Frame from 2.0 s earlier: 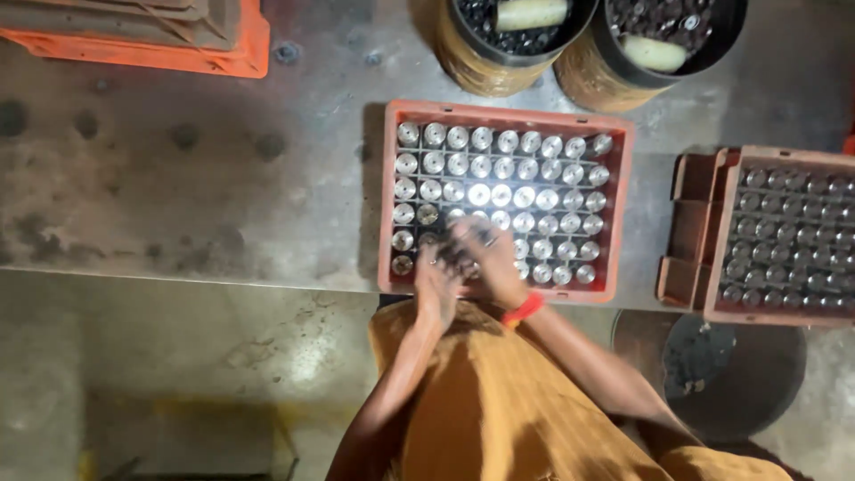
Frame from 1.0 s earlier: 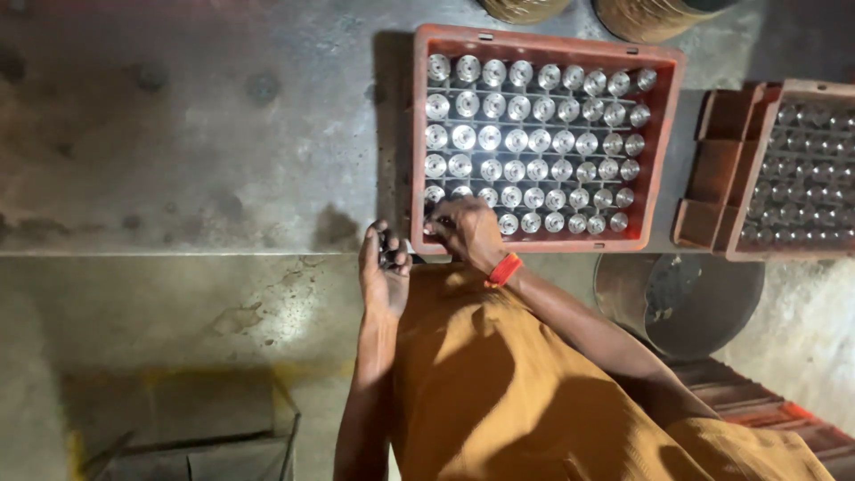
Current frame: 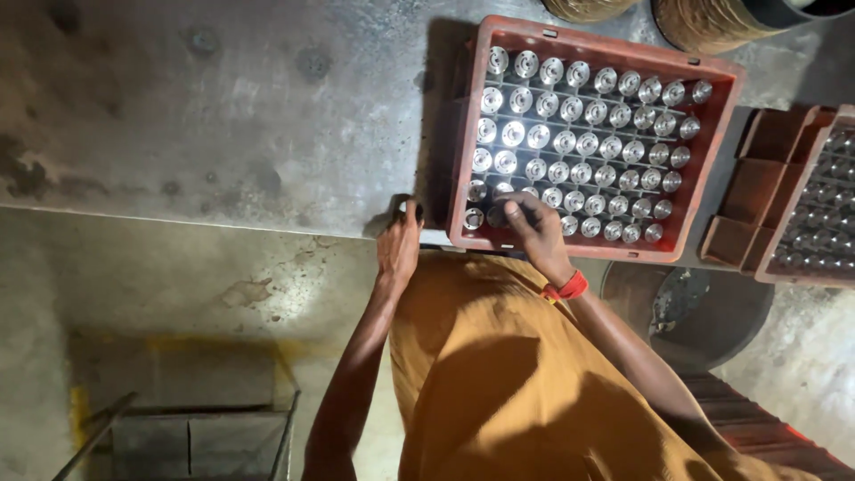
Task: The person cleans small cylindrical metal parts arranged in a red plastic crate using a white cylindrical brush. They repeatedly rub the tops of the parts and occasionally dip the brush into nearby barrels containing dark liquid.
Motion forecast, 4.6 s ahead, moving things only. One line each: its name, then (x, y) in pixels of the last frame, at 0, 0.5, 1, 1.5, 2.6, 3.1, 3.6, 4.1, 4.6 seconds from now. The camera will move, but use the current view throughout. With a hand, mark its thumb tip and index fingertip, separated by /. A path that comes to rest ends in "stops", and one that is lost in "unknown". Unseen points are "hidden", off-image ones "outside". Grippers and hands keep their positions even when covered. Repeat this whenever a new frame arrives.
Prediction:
handful of small dark caps: (417, 214) (446, 239) (437, 250) (473, 224) (501, 222) (481, 232) (489, 232) (498, 237) (543, 236)
left hand: (420, 217)/(410, 206) (460, 231)/(461, 229) (423, 228)/(429, 220) (484, 220)/(482, 200) (502, 205)/(500, 203) (473, 207)/(482, 209) (494, 203)/(504, 201) (498, 211)/(510, 213) (550, 230)/(545, 214)
right hand: (507, 205)/(499, 202) (508, 241)/(505, 213) (505, 220)/(503, 211) (499, 222)/(489, 211) (516, 237)/(522, 221) (549, 224)/(548, 214) (525, 225)/(525, 217) (561, 229)/(565, 221) (563, 239)/(552, 228)

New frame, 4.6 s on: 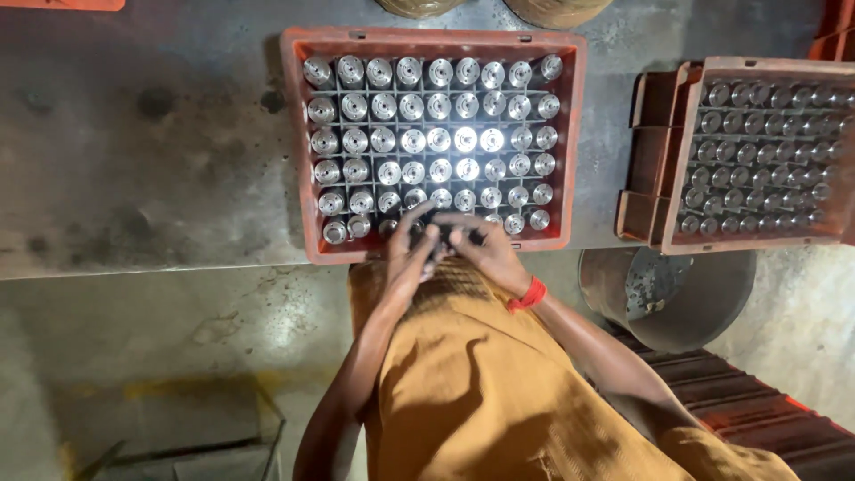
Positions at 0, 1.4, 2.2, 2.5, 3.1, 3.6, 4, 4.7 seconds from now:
handful of small dark caps: (430, 237) (431, 234) (449, 231) (475, 232) (467, 226) (458, 239) (406, 230) (336, 248)
left hand: (432, 230)/(432, 214) (431, 215)/(431, 213) (449, 213)/(453, 210) (490, 220)/(487, 199) (459, 207)/(473, 209) (455, 218)/(464, 213) (408, 224)/(405, 198) (312, 223)/(326, 225)
right hand: (448, 237)/(439, 227) (483, 221)/(485, 215) (507, 223)/(509, 218) (509, 223)/(499, 205) (541, 229)/(540, 219) (526, 210)/(527, 202) (415, 247)/(410, 229) (341, 197)/(343, 180)

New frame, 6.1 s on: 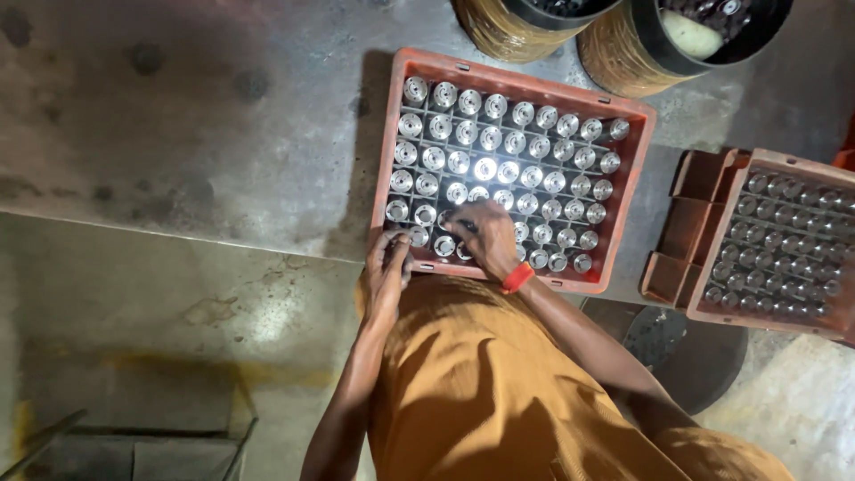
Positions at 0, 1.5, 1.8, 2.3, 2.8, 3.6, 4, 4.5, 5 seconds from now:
handful of small dark caps: hidden outside outside (623, 135) (459, 239) (422, 244) (460, 241) (439, 248) (475, 253)
left hand: (407, 239)/(409, 236) (351, 202)/(317, 204) (352, 201)/(318, 200) (367, 197)/(338, 192) (449, 207)/(479, 207) (407, 218)/(422, 225) (460, 218)/(471, 212) (437, 222)/(443, 221) (480, 230)/(489, 232)
right hand: (449, 225)/(454, 221) outside outside (663, 91)/(636, 112) (439, 229)/(448, 222) (466, 229)/(472, 223) (472, 239)/(464, 224) (489, 229)/(496, 224) (485, 251)/(482, 237)

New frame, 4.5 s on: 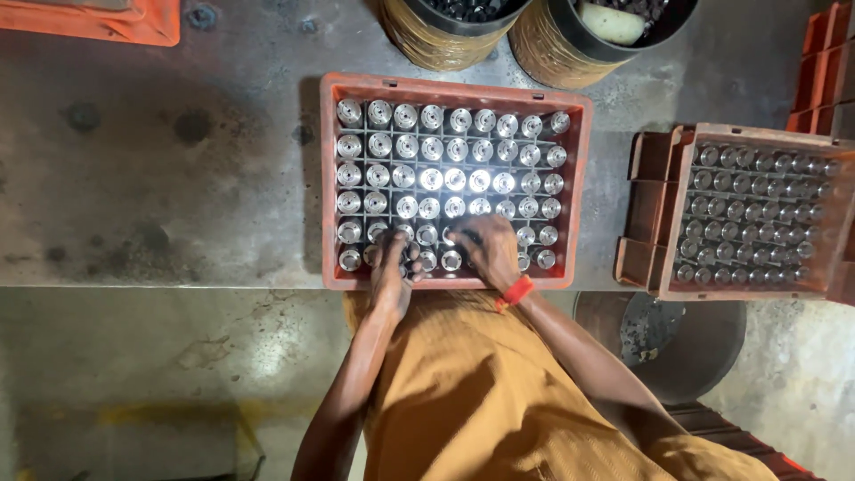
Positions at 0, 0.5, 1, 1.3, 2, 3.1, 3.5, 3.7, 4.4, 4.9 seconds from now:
handful of small dark caps: (406, 262) (443, 262) (427, 262) (455, 253) (452, 263) (486, 262) (456, 261) (458, 260) (360, 259) (346, 257)
left hand: (400, 236)/(408, 234) (444, 239)/(454, 240) (427, 238)/(431, 240) (461, 239)/(456, 225) (457, 240)/(462, 227) (499, 248)/(500, 242) (453, 234)/(463, 245) (457, 232)/(470, 240) (344, 235)/(356, 226) (327, 232)/(343, 223)
right hand: (452, 236)/(459, 231) (451, 259)/(447, 245) (471, 237)/(476, 234) (467, 259)/(463, 246) (500, 235)/(497, 223) (503, 258)/(494, 246) (538, 247)/(544, 239) (540, 230)/(545, 222) (399, 221)/(402, 212) (358, 196)/(360, 188)

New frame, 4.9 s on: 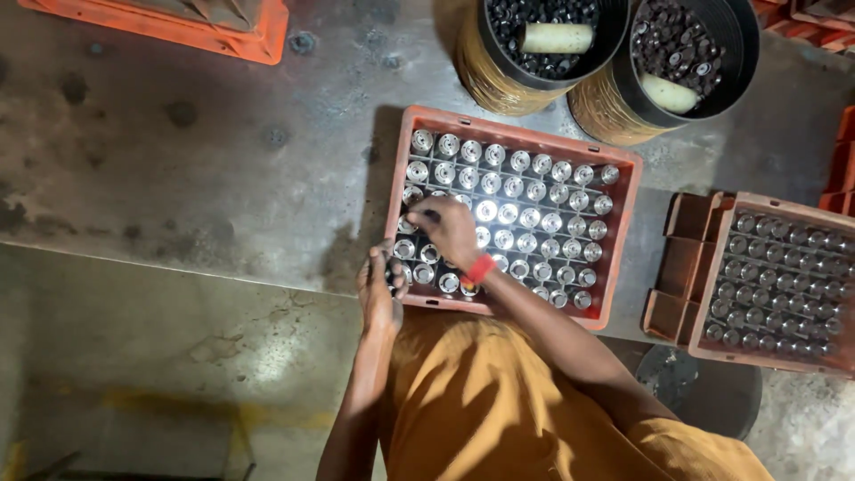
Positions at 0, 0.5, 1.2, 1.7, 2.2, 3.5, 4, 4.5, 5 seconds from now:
handful of small dark caps: (390, 274) (401, 269) (430, 280) (419, 273) (441, 269) (467, 269) hidden hidden hidden
left hand: (377, 248)/(391, 241) (389, 251)/(400, 245) (440, 260)/(445, 256) (420, 246)/(430, 241) (430, 254)/(439, 253) (421, 235)/(467, 218) (427, 240)/(465, 230) (427, 244)/(462, 234) (393, 258)/(426, 242)
right hand: (410, 219)/(412, 212) (435, 230)/(436, 224) (458, 261)/(455, 254) (455, 226)/(458, 220) (486, 242)/(489, 236) (481, 273)/(479, 256) (539, 249)/(540, 239) (510, 240)/(513, 234) (669, 36)/(676, 25)

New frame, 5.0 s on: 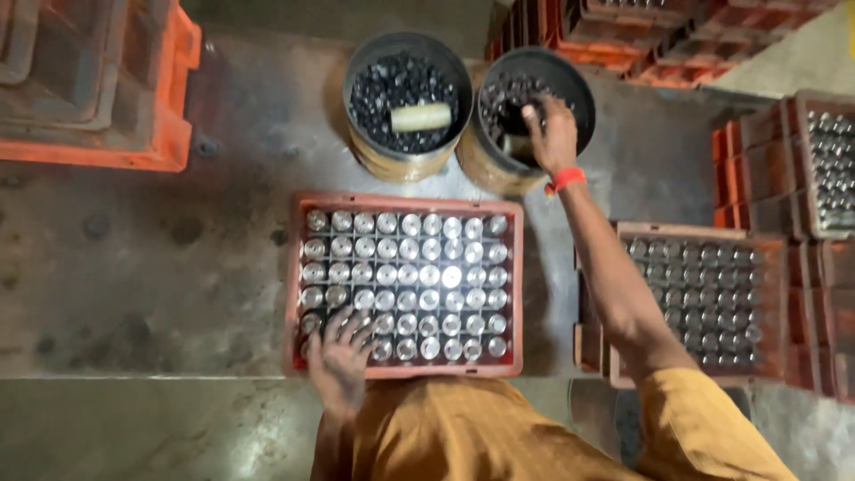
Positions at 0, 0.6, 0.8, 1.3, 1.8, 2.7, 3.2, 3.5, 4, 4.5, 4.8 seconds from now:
handful of small dark caps: hidden (537, 99) (553, 116) (419, 322) (405, 332) (416, 333) (423, 333) (424, 343) (402, 340) (395, 346) (373, 355)
left hand: (311, 332)/(348, 310) (293, 363)/(326, 337) (320, 344)/(337, 322) (419, 304)/(445, 303) (395, 309)/(409, 313) (415, 310)/(426, 315) (426, 311)/(442, 308) (425, 316)/(438, 326) (396, 313)/(411, 324) (378, 319)/(401, 329) (354, 331)/(380, 338)
right hand: (522, 102)/(529, 92) (531, 70)/(529, 72) (555, 73)/(547, 84) (406, 318)/(407, 311) (470, 302)/(474, 289) (478, 304)/(479, 297) (474, 294)/(472, 286) (481, 318)/(486, 303) (498, 290)/(503, 281) (399, 356)/(396, 329) (371, 365)/(366, 345)

